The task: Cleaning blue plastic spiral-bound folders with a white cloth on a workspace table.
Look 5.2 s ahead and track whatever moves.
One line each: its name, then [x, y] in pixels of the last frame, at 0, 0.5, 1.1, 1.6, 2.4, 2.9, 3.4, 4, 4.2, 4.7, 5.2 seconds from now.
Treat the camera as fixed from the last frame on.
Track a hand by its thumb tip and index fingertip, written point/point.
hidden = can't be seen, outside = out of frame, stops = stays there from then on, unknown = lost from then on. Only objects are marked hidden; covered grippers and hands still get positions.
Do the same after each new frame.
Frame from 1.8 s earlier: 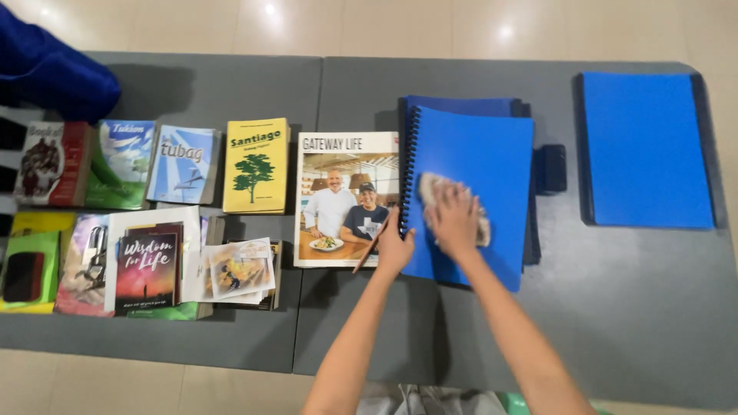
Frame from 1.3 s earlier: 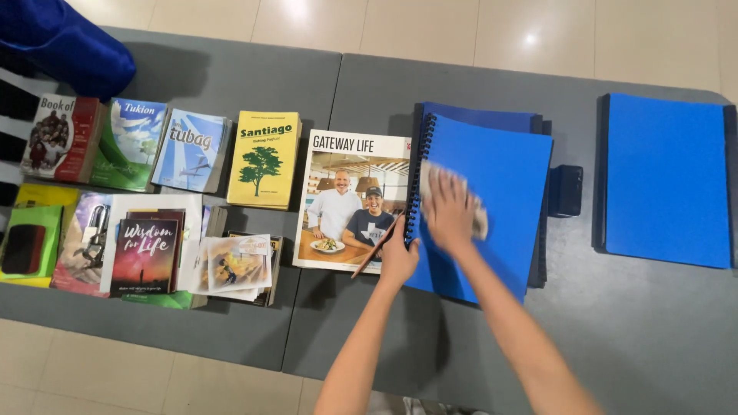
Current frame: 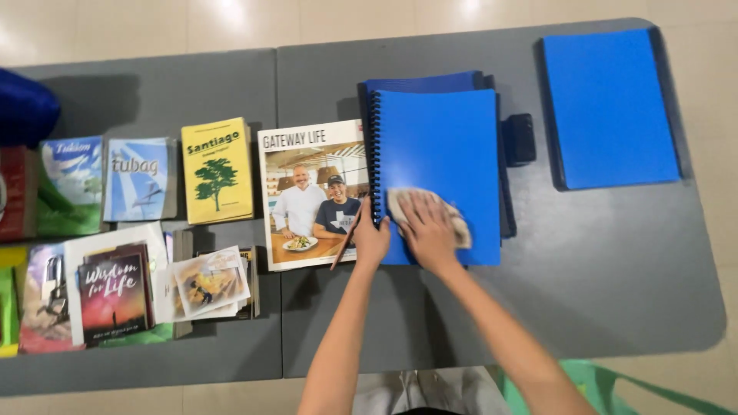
white cloth: [429, 217] [418, 213] [402, 203] [410, 176] [517, 176] [431, 227] [419, 165] [425, 123] [386, 143] [420, 183] [443, 225]
left hand: [386, 217]/[366, 196] [383, 219]/[367, 197] [382, 220]/[369, 198] [382, 204]/[404, 193] [385, 202]/[373, 189] [384, 206]/[368, 177] [388, 208]/[372, 179] [384, 206]/[368, 172] [386, 206]/[367, 176] [387, 212]/[370, 179] [389, 212]/[371, 180]
right hand: [402, 223]/[402, 197] [394, 217]/[398, 191] [394, 194]/[398, 176] [401, 194]/[415, 165] [495, 183]/[508, 172] [392, 253]/[403, 212] [397, 166]/[395, 144] [401, 119]/[408, 98] [356, 146]/[353, 125] [400, 182]/[401, 156] [423, 217]/[431, 198]

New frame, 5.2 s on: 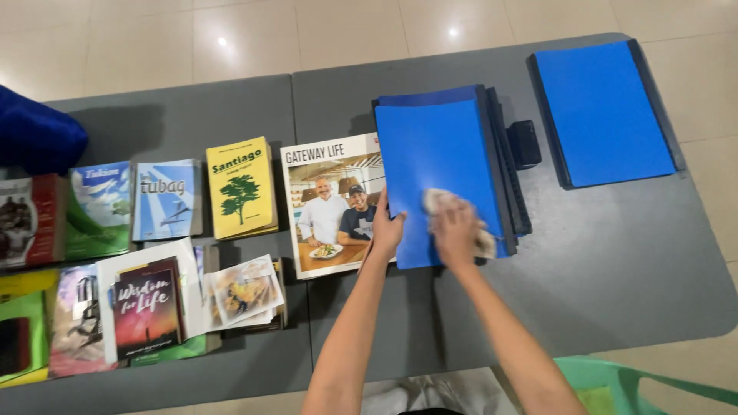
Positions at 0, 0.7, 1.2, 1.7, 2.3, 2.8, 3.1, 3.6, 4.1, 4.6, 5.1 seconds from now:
white cloth: [458, 222] [430, 213] [453, 207] [549, 176] [506, 175] [548, 210] [569, 212] [603, 203] [640, 200] [658, 230] [601, 203]
blue spiral-bound folder: [443, 182] [446, 180] [454, 180] [466, 155] [445, 171] [453, 165] stops
blue spiral-bound folder: [607, 112] [607, 112] [607, 112] [607, 112] [607, 112] [607, 112] [607, 112] [586, 114] [596, 156] [606, 173] [531, 163]
left hand: [406, 213]/[387, 184] [410, 206]/[408, 189] [407, 198]/[428, 195] [398, 188]/[393, 186] [397, 200]/[390, 195] [435, 192]/[425, 169] [509, 192]/[507, 174] [530, 187]/[518, 179] [538, 189]/[517, 183] [574, 187]/[563, 169] [499, 198]/[476, 165]
right hand: [438, 216]/[445, 197] [426, 189]/[433, 178] [437, 193]/[447, 170] [519, 170]/[524, 155] [489, 174]/[501, 156] [539, 195]/[549, 190] [560, 197]/[569, 188] [579, 199]/[584, 166] [632, 199]/[642, 190] [641, 219]/[642, 218] [586, 197]/[584, 193]

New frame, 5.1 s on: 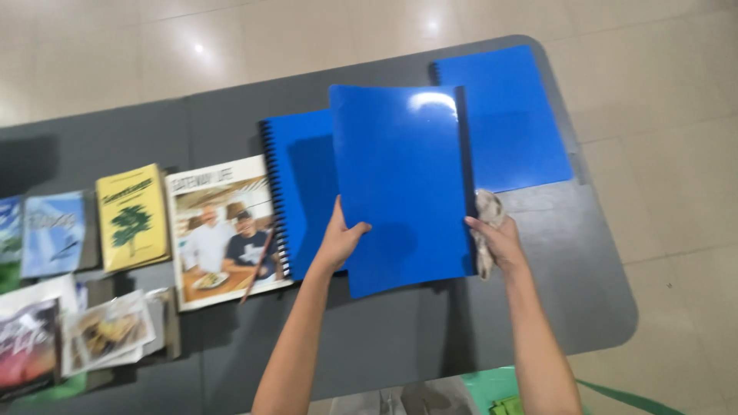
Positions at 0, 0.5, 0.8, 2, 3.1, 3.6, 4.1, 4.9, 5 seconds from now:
white cloth: [487, 226] [409, 225] [329, 258] [331, 193] [359, 147] [348, 220] [347, 264] [434, 217] [402, 214]
blue spiral-bound folder: [404, 187] [335, 213] [337, 213] [329, 213] [325, 208] [328, 211] [335, 214] [337, 215] [328, 215]
left hand: [367, 225]/[349, 190] [302, 238]/[286, 216] [301, 239]/[284, 213] [300, 243]/[266, 207] [300, 242]/[272, 204] [303, 241]/[273, 206] [293, 233]/[278, 207] [306, 241]/[280, 219] [306, 242]/[287, 224]
right hand: [469, 220]/[474, 214] [392, 223]/[412, 208] [303, 268]/[317, 239] [311, 197]/[315, 177] [334, 144]/[346, 122] [321, 229]/[328, 203] [322, 271]/[331, 240] [423, 230]/[443, 216] [393, 231]/[409, 210]

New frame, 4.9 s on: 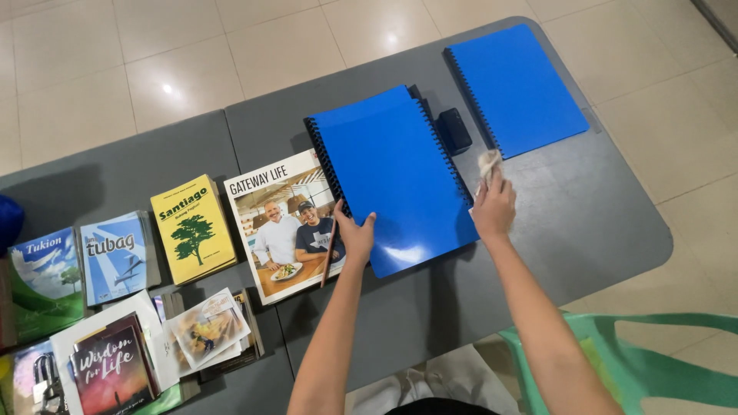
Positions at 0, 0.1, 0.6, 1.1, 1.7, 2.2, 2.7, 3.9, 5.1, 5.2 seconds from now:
white cloth: [488, 169] [464, 168] [403, 181] [578, 139] [584, 154] [464, 157] [453, 157] [369, 193] [467, 159] [453, 167]
blue spiral-bound folder: [398, 184] [390, 186] [440, 179] [545, 147] [498, 165] [397, 164] [395, 166] [405, 176] [392, 160] [390, 173]
left hand: [372, 213]/[341, 199] [373, 215]/[350, 202] [362, 200]/[404, 196] [452, 186]/[455, 183] [420, 180]/[415, 178] [342, 191]/[341, 186] [343, 189]/[330, 181] [326, 208]/[367, 198] [345, 187]/[331, 176] [344, 195]/[324, 181]
right hand: [481, 182]/[495, 168] [458, 185]/[470, 163] [404, 205]/[412, 173] [570, 151]/[579, 114] [559, 165]/[567, 129] [449, 161]/[450, 148] [440, 165]/[447, 143] [356, 203]/[368, 175] [449, 164]/[452, 144] [439, 169]/[443, 151]

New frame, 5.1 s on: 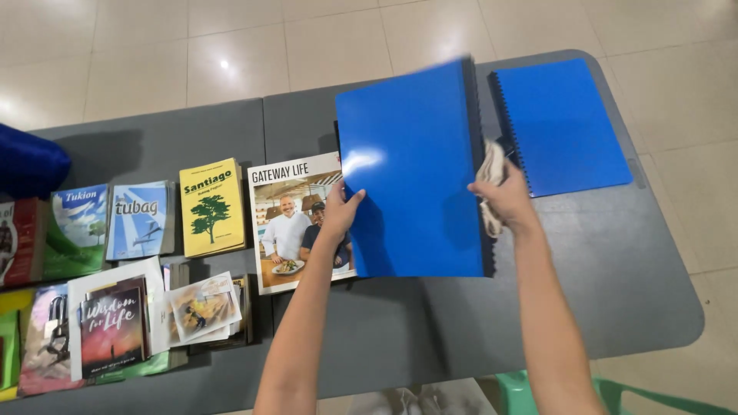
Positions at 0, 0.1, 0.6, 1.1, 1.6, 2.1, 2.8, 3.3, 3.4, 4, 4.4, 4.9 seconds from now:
white cloth: [492, 184] [477, 189] [470, 172] [459, 203] [558, 205] [564, 213] [601, 243] [494, 239] [479, 241] [372, 244] [395, 202] [409, 220]
blue spiral-bound folder: [413, 173] [410, 185] [409, 182] [401, 212] stops
blue spiral-bound folder: [562, 127] [562, 127] [562, 127] [562, 127] [603, 95] [606, 100] [618, 128] [406, 193] [379, 210] [334, 211] [314, 201] [304, 180]
left hand: [363, 191]/[352, 177] [362, 198]/[345, 181] [364, 204]/[340, 185] [399, 206]/[368, 181] [501, 194]/[490, 187] [513, 178]/[496, 176] [506, 193]/[502, 170] [365, 227]/[351, 201] [354, 231]/[346, 213] [348, 239]/[328, 216] [350, 237]/[333, 224] [347, 235]/[324, 215]
right hand: [472, 186]/[479, 166] [462, 189]/[470, 170] [459, 179]/[471, 158] [457, 217]/[465, 203] [545, 214]/[552, 185] [552, 224]/[561, 194] [601, 228]/[605, 227] [473, 238]/[486, 219] [460, 241]/[472, 223] [351, 249]/[349, 224] [367, 198]/[382, 171] [388, 219]/[391, 198]

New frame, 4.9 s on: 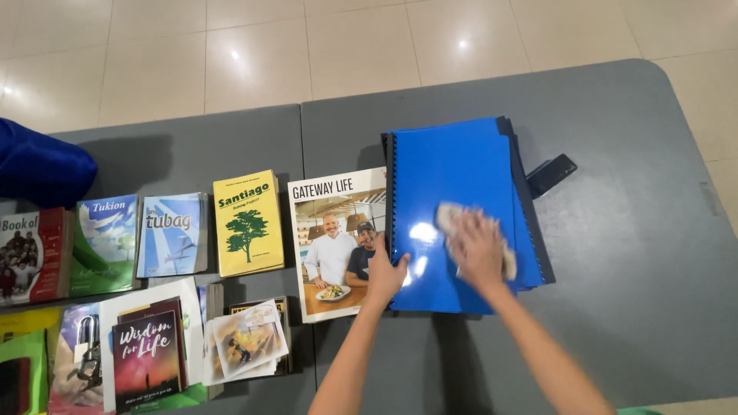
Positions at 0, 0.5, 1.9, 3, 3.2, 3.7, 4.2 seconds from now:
white cloth: [474, 240] [423, 209] [478, 279] [414, 223] [441, 217] [526, 217] [471, 231]
blue spiral-bound folder: [450, 221] [448, 217] [451, 226] [413, 231] [418, 221] [449, 225] [436, 224]
left hand: [406, 254]/[381, 232] [405, 251]/[385, 231] [402, 253]/[385, 232] [373, 232]/[401, 221] [393, 224]/[417, 216] [388, 229]/[383, 224] [391, 236]/[376, 217]
right hand: [452, 238]/[454, 216] [400, 212]/[401, 185] [449, 280]/[456, 250] [398, 249]/[417, 209] [421, 245]/[431, 199] [508, 229]/[513, 204] [447, 253]/[481, 217]

